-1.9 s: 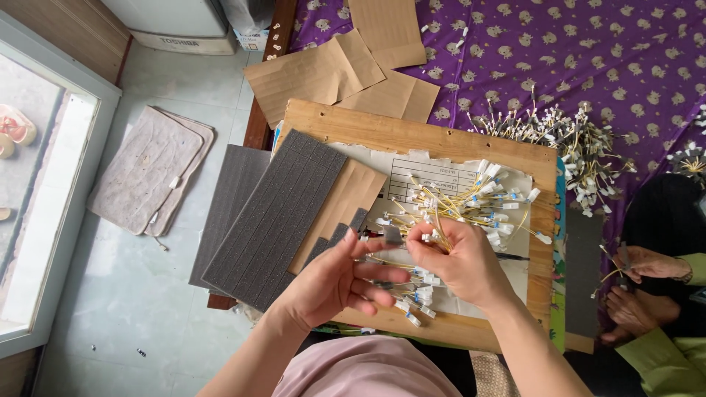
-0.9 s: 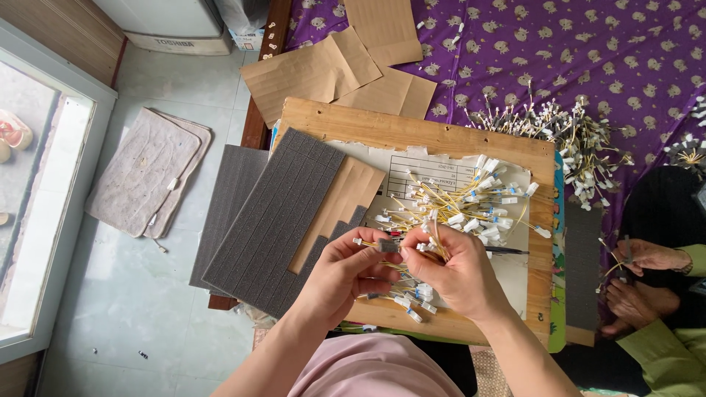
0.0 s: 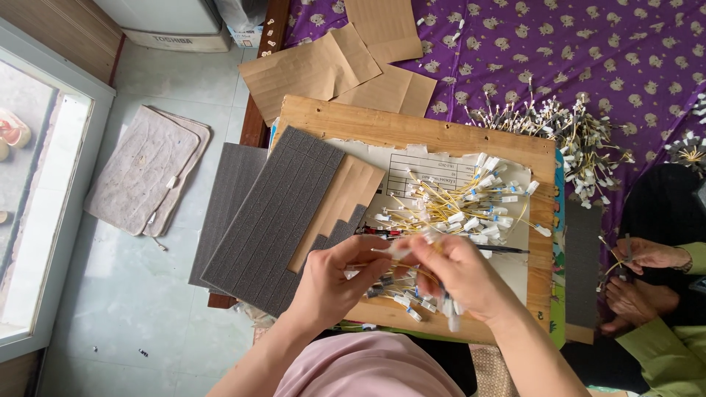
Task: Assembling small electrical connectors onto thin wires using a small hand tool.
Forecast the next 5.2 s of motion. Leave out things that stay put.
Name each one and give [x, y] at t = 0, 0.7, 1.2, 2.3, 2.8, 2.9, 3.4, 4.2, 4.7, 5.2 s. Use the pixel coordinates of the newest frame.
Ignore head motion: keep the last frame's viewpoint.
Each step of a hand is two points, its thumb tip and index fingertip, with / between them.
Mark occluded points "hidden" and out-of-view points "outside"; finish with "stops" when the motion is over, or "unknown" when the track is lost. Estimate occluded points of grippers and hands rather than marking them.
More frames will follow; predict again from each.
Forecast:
bunch of yellow wires with white connectors: [435, 270] [418, 257] [410, 230] [413, 229] [413, 230] [411, 230] [410, 229] [411, 231] [433, 241] [441, 249]
small grey foam strip: hidden hidden [358, 212] [335, 207] [378, 242] [378, 242] [380, 243] [383, 245] [389, 237] [391, 252]
left hand: [387, 265]/[386, 249] [393, 230]/[396, 218] [360, 223]/[358, 232] [329, 215]/[328, 203] [377, 248]/[373, 248] [378, 248]/[372, 248] [380, 248]/[375, 250] [375, 241]/[382, 255] [347, 218]/[388, 233] [391, 254]/[390, 247]
right hand: [412, 244]/[393, 254] [388, 255]/[394, 291] [389, 229]/[390, 227] [391, 239]/[388, 231] [391, 238]/[390, 239] [390, 238]/[391, 241] [392, 236]/[392, 243] [395, 233]/[410, 245] [403, 253]/[404, 256] [405, 258]/[407, 264]

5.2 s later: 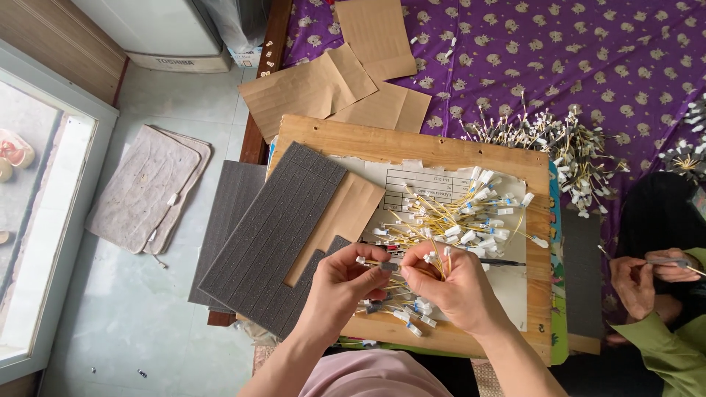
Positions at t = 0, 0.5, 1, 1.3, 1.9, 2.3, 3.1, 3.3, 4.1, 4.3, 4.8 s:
bunch of yellow wires with white connectors: [438, 264] [437, 272] [435, 267] [431, 266] [469, 272] [463, 268] [424, 246] [410, 244] stops
yellow wire with white connectors: [372, 262] [376, 268] [374, 280] [375, 281] hidden hidden hidden hidden hidden hidden hidden
left hand: [389, 269]/[388, 262] [358, 247]/[393, 249] [392, 293]/[391, 239] [393, 288]/[396, 247] [379, 267]/[382, 266] [400, 273]/[400, 268] [348, 234]/[352, 236] [355, 238]/[357, 239] [335, 264]/[335, 250] [333, 258]/[337, 248] [338, 247]/[334, 245]
right hand: [403, 273]/[405, 279] [409, 279]/[410, 285] [401, 278]/[420, 292] [399, 278]/[411, 289] [464, 232]/[433, 245] [449, 233]/[426, 239] [397, 249]/[389, 244] [385, 247]/[379, 243] [390, 251]/[388, 245] stops

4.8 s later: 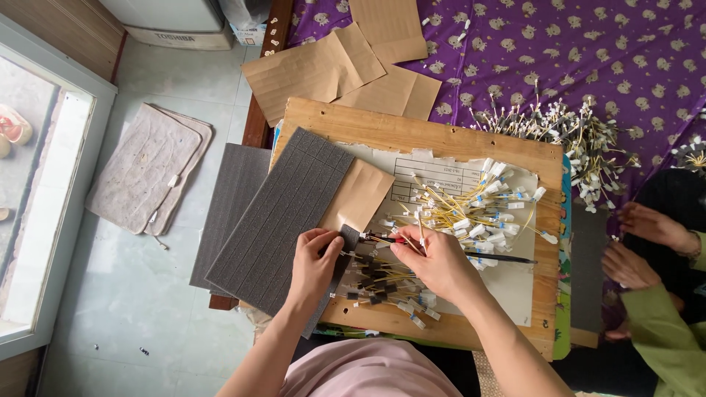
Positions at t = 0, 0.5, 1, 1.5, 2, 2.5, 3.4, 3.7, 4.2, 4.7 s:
bunch of yellow wires with white connectors: [416, 241] [418, 243] [418, 241] [418, 243] [441, 241] [446, 248] [448, 252] [455, 257] [426, 251] [411, 235]
small grey foam strip: hidden [331, 225] [384, 251] [385, 250] [391, 235] [393, 260] [397, 260] hidden hidden hidden
yellow wire with white connectors: hidden hidden hidden hidden [378, 239] [376, 256] [379, 263] [372, 267] hidden hidden
left hand: [343, 239]/[339, 236] [326, 228]/[325, 225] [385, 258]/[380, 259] [387, 243]/[377, 253] [367, 247]/[396, 252] [392, 269]/[394, 246] [402, 274]/[392, 219] [395, 268]/[392, 248] [392, 261]/[389, 240] [362, 228]/[365, 234]
right hand: [401, 248]/[397, 244] [405, 249]/[399, 244] [396, 246]/[390, 242] [400, 248]/[393, 239] [405, 248]/[408, 253] [408, 255]/[414, 264] [410, 259]/[416, 271] [427, 242]/[404, 246] [417, 248]/[409, 249] [392, 237]/[384, 230]

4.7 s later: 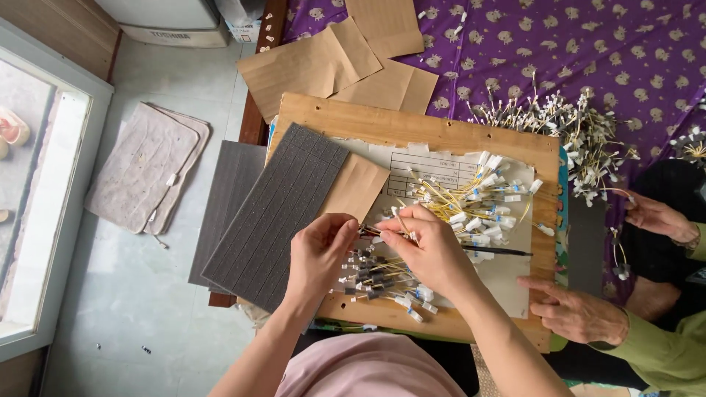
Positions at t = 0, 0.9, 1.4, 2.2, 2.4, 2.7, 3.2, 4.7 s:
bunch of yellow wires with white connectors: [406, 229] [413, 228] [414, 229] [415, 228] [415, 227] [415, 228] [430, 227] [445, 254]
small grey foam strip: hidden hidden [328, 229] [384, 245] [382, 243] [384, 244] [384, 239] [392, 272]
yellow wire with white connectors: hidden hidden hidden hidden hidden hidden [370, 234] [374, 274]
left hand: [356, 223]/[360, 228] [343, 253]/[340, 237] [320, 215]/[334, 219] [378, 250]/[371, 247] [378, 248]/[371, 250] [384, 240]/[377, 246] [369, 239]/[402, 250] [390, 287]/[393, 235]
right hand: [386, 232]/[379, 225] [395, 241]/[395, 233] [394, 240]/[392, 235] [395, 242]/[390, 240] [393, 242]/[391, 241] [396, 245]/[390, 241] [401, 242]/[400, 245] [405, 270]/[408, 280]

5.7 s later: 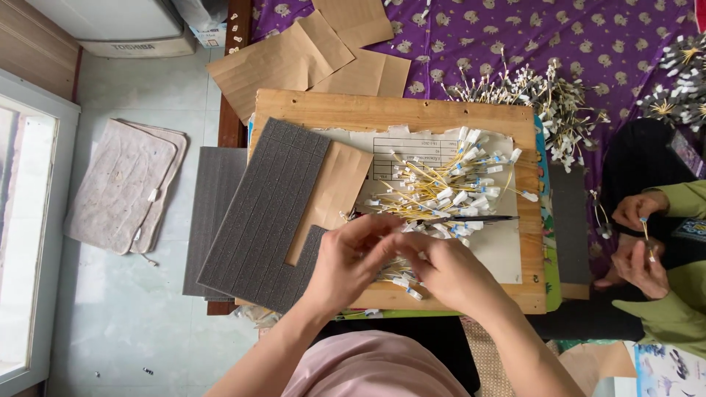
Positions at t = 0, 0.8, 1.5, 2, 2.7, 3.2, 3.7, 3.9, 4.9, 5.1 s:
bunch of yellow wires with white connectors: [419, 251] [393, 219] [382, 210] [393, 219] [401, 217] [400, 217] [401, 217] [400, 219] [427, 210] [429, 225]
small grey foam strip: hidden hidden [295, 250] [299, 224] [380, 227] [377, 226] [375, 225] [375, 225] [379, 216] [383, 222]
yellow wire with white connectors: hidden hidden hidden hidden hidden hidden hidden hidden [364, 217] [369, 235]
left hand: [403, 241]/[400, 223] [342, 212]/[342, 226] [310, 246]/[298, 241] [304, 235]/[291, 223] [380, 234]/[337, 205] [378, 234]/[333, 205] [373, 224]/[333, 205] [376, 219]/[339, 204] [355, 224]/[388, 227] [338, 205]/[383, 212]
right hand: [402, 254]/[393, 253] [376, 227]/[374, 215] [373, 221]/[369, 210] [388, 230]/[377, 222] [394, 226]/[382, 226] [390, 222]/[381, 221] [389, 222]/[380, 222] [389, 225]/[379, 220] [398, 218]/[399, 225] [406, 236]/[405, 239]

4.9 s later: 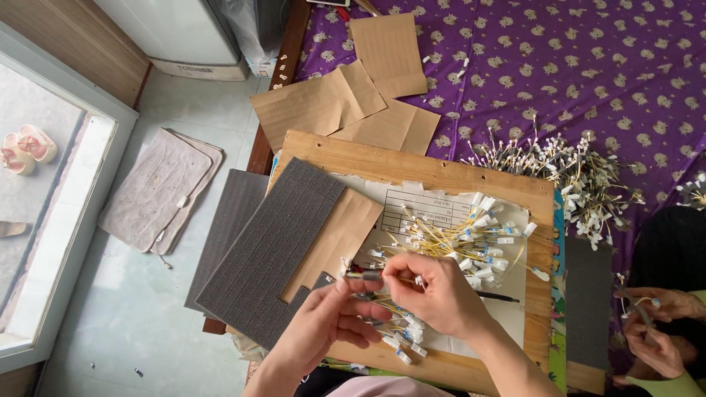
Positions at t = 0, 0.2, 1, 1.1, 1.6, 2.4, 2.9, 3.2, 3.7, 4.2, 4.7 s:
bunch of yellow wires with white connectors: [417, 281] [418, 295] [414, 308] [411, 305] [409, 303] [385, 295] [379, 270] [385, 273] stops
small grey foam strip: [371, 277] [374, 283] [371, 299] [372, 300] hidden hidden hidden hidden hidden hidden hidden
small grey foam strip: hidden hidden hidden hidden hidden hidden hidden hidden [313, 300] [313, 272] [372, 279]
yellow wire with white connectors: [355, 275] [357, 294] [353, 303] [354, 303] [353, 315] hidden hidden hidden hidden hidden hidden
left hand: [345, 280]/[380, 287] [332, 258]/[378, 271] [344, 272]/[368, 265] [346, 284]/[363, 260] [373, 313]/[374, 285] [372, 292]/[369, 289] [343, 262]/[336, 277] [323, 300]/[310, 276] [324, 300]/[308, 293] [316, 288]/[308, 276] [372, 283]/[370, 291]
right hand: [387, 283]/[387, 291] [394, 302]/[392, 306] [388, 308]/[386, 314] [389, 308]/[388, 314] [382, 304]/[381, 320] [385, 295]/[361, 250] [372, 273]/[366, 266] [377, 277]/[375, 271] [379, 280]/[378, 275] stops

